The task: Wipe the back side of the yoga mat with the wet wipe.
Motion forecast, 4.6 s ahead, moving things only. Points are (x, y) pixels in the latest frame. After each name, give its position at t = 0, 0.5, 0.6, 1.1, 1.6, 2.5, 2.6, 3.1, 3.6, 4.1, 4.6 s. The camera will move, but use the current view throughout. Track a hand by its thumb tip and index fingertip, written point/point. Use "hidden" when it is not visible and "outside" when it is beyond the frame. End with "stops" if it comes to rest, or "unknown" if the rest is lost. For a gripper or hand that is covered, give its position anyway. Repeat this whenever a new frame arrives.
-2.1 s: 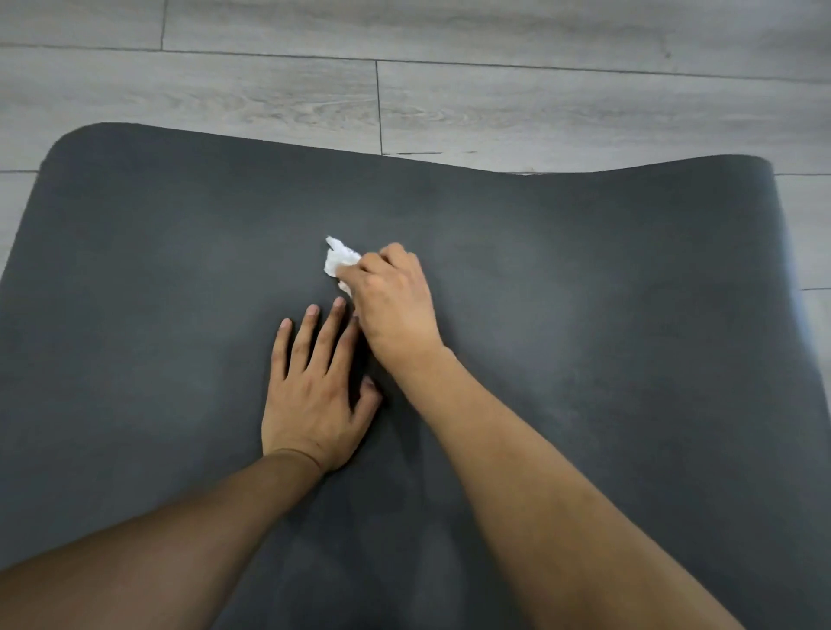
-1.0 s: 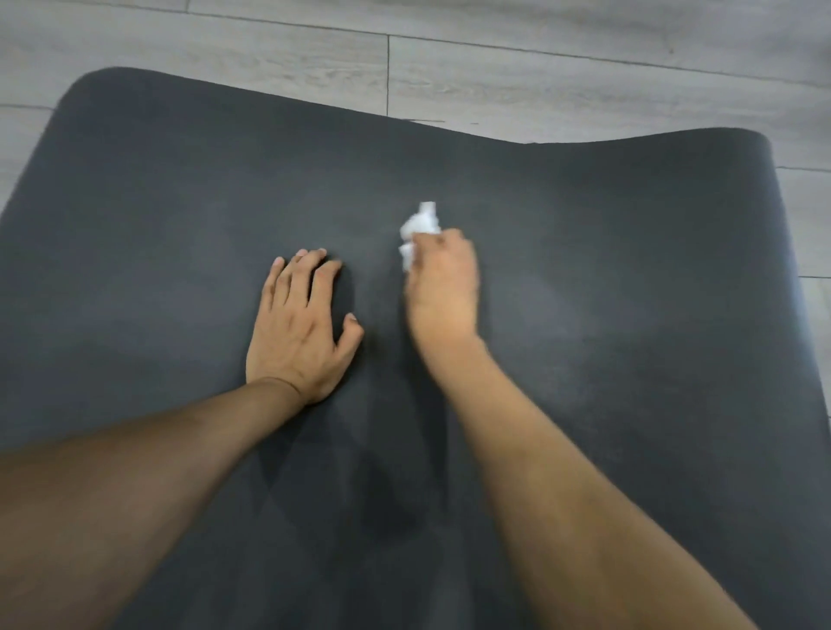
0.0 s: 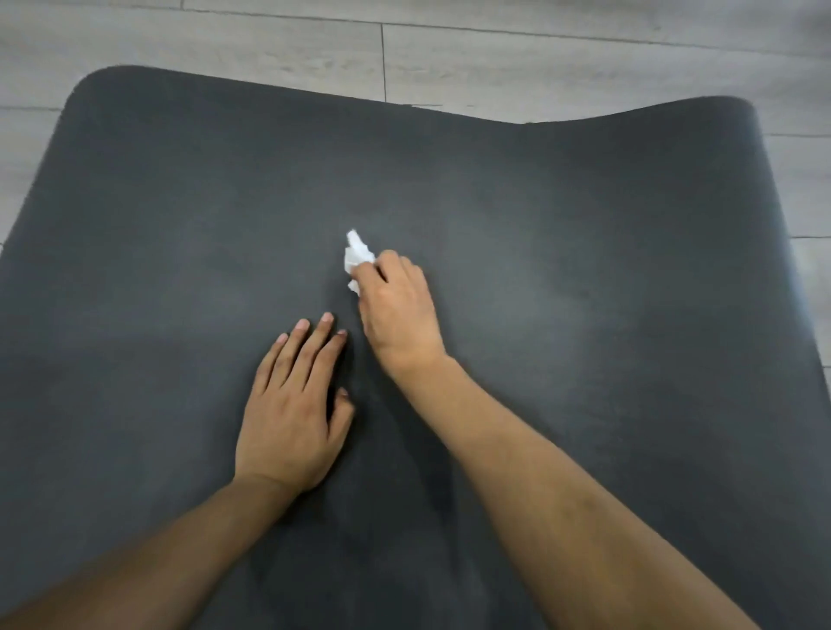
crumpled white wet wipe: (357, 258) (481, 252) (352, 277) (508, 291) (584, 329) (364, 404) (391, 405) (338, 452) (427, 431) (575, 447) (507, 469)
left hand: (337, 389)/(337, 334) (336, 389)/(335, 333) (335, 388)/(334, 333) (335, 389)/(334, 333) (327, 384)/(324, 340) (296, 517)/(296, 446) (299, 523)/(296, 447) (333, 539)/(302, 439) stops
right hand: (370, 284)/(374, 277) (454, 287)/(454, 273) (364, 312)/(360, 297) (480, 326)/(478, 310) (591, 364)/(589, 351) (393, 433)/(391, 424) (419, 428)/(417, 419) (373, 495)/(362, 470) (433, 484)/(421, 442) (569, 487)/(561, 459) (512, 505)/(542, 463)

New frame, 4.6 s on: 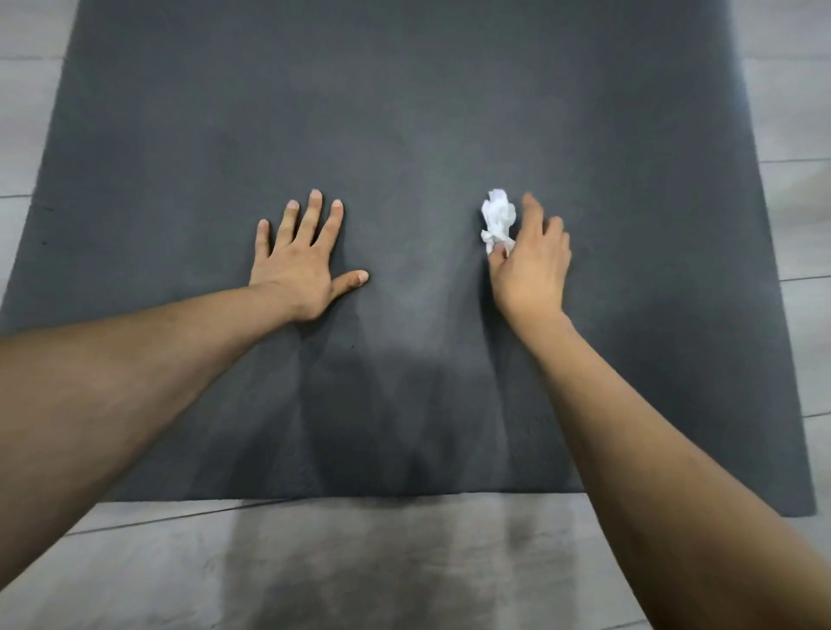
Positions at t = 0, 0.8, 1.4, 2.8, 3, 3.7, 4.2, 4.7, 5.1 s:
crumpled white wet wipe: (497, 220) (510, 226) (380, 243) (537, 287) (506, 297) (386, 410) (465, 424) (489, 404) (654, 224)
left hand: (365, 269)/(333, 201) (366, 267)/(330, 199) (354, 276)/(354, 235) (355, 275)/(354, 234) (353, 285)/(356, 238) (386, 349)/(404, 307) (410, 353)/(453, 317) (443, 330)/(462, 311) (518, 269)/(527, 239)
right hand: (502, 247)/(525, 213) (525, 249)/(521, 241) (398, 276)/(392, 272) (551, 314)/(551, 312) (520, 329)/(518, 324) (408, 442)/(406, 443) (481, 455)/(482, 455) (504, 426)/(505, 421) (695, 246)/(692, 230)

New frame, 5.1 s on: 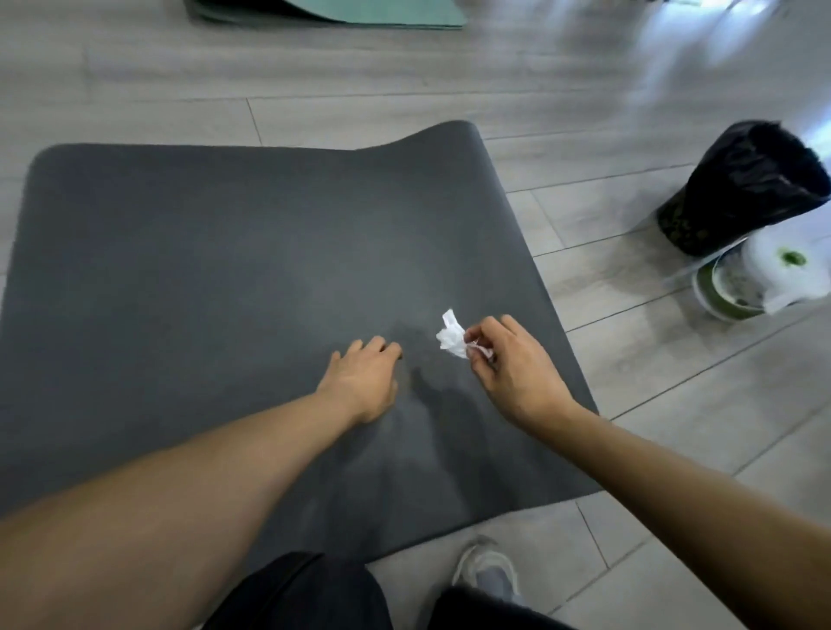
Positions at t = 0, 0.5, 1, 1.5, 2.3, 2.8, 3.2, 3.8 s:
crumpled white wet wipe: (454, 336) (473, 195) (451, 204) (442, 156) (418, 146) (468, 154) (381, 155) (441, 157)
left hand: (395, 370)/(399, 348) (415, 257)/(413, 241) (416, 229)/(416, 214) (421, 204)/(419, 184) (420, 206)/(416, 187) (420, 205)/(418, 183) (417, 205)/(413, 192) (479, 260)/(466, 235)
right hand: (476, 345)/(474, 336) (486, 202)/(483, 198) (459, 209)/(458, 206) (448, 165)/(448, 161) (427, 156)/(424, 153) (477, 162)/(474, 157) (398, 159)/(395, 158) (435, 165)/(435, 162)

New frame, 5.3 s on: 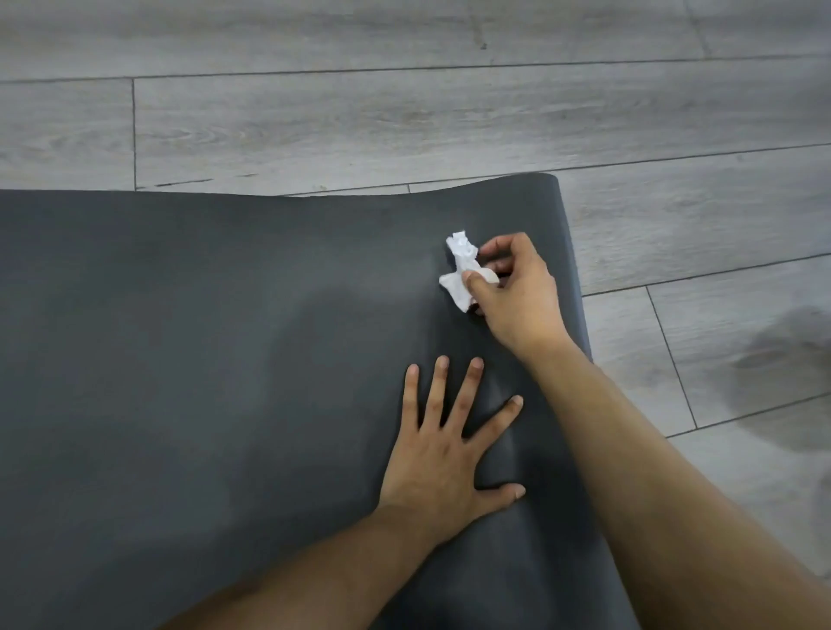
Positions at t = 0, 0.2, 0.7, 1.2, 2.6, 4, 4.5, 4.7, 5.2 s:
crumpled white wet wipe: (465, 273) (473, 266) (508, 250) (443, 263) (540, 313) (498, 356) (450, 371) (328, 423) (534, 340)
left hand: (520, 484)/(515, 394) (519, 482)/(511, 393) (439, 510)/(414, 418) (435, 514)/(406, 416) (429, 514)/(403, 418) (533, 598)/(496, 505) (528, 592)/(488, 505) (525, 591)/(486, 508) outside
right hand: (472, 270)/(481, 251) (493, 272)/(488, 253) (522, 275)/(508, 256) (470, 287)/(449, 270) (549, 334)/(546, 321) (522, 370)/(511, 360) (450, 391)/(436, 381) (380, 416)/(368, 413) (564, 359)/(549, 348)

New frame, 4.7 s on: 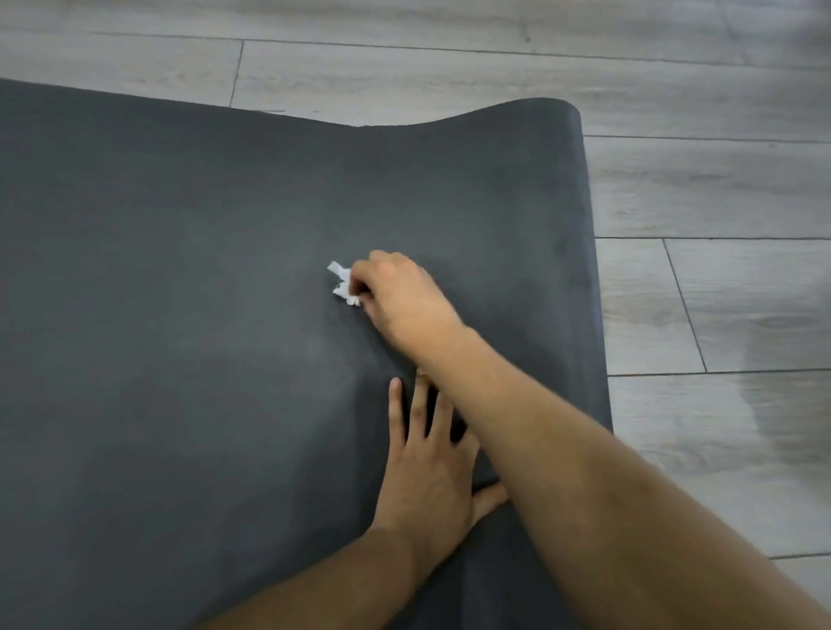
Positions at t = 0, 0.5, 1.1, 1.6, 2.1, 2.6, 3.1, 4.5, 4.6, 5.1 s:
crumpled white wet wipe: (344, 283) (541, 256) (421, 274) (320, 356) (374, 336) (457, 350) (532, 323) (400, 370) (368, 380) (422, 455)
left hand: (503, 469)/(477, 400) (502, 611)/(504, 532) (509, 629)/(501, 527) outside/(504, 526) outside/(505, 529) outside/(506, 530) outside/(506, 526) (404, 577)/(400, 469) stops
right hand: (389, 285)/(380, 285) (568, 273)/(555, 267) (447, 299)/(435, 290) (356, 358)/(335, 359) (407, 351)/(389, 348) (482, 379)/(467, 373) (554, 339)/(540, 332) (426, 387)/(418, 377) (405, 393)/(395, 386) (449, 478)/(436, 465)

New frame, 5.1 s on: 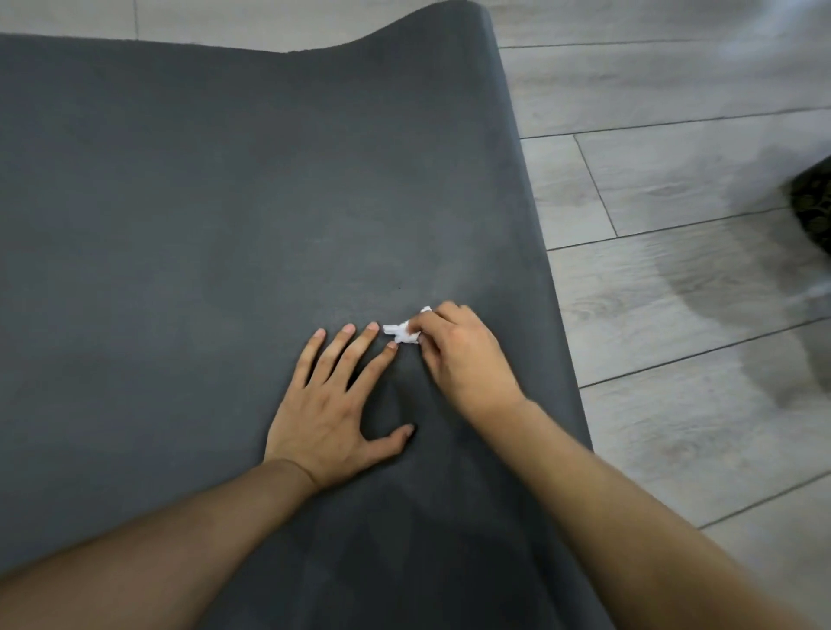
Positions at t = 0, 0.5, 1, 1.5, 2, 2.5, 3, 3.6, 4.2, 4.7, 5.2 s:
crumpled white wet wipe: (404, 331) (465, 342) (416, 340) (407, 345) (453, 320) (457, 298) (426, 353) (508, 357) (505, 376) (496, 393) (527, 424)
left hand: (406, 426)/(384, 346) (408, 425)/(385, 343) (409, 425)/(384, 341) (404, 419)/(362, 331) (379, 448)/(356, 377) (364, 440)/(327, 365) (364, 441)/(327, 365) (366, 439)/(329, 363) (364, 437)/(327, 363) (365, 441)/(329, 367) (366, 443)/(336, 368)
right hand: (429, 343)/(417, 337) (495, 345)/(482, 336) (437, 354)/(432, 347) (431, 352)/(425, 343) (474, 326)/(465, 317) (485, 311)/(482, 308) (455, 365)/(449, 358) (524, 372)/(517, 363) (526, 391)/(522, 383) (525, 412)/(522, 403) (546, 435)/(542, 425)

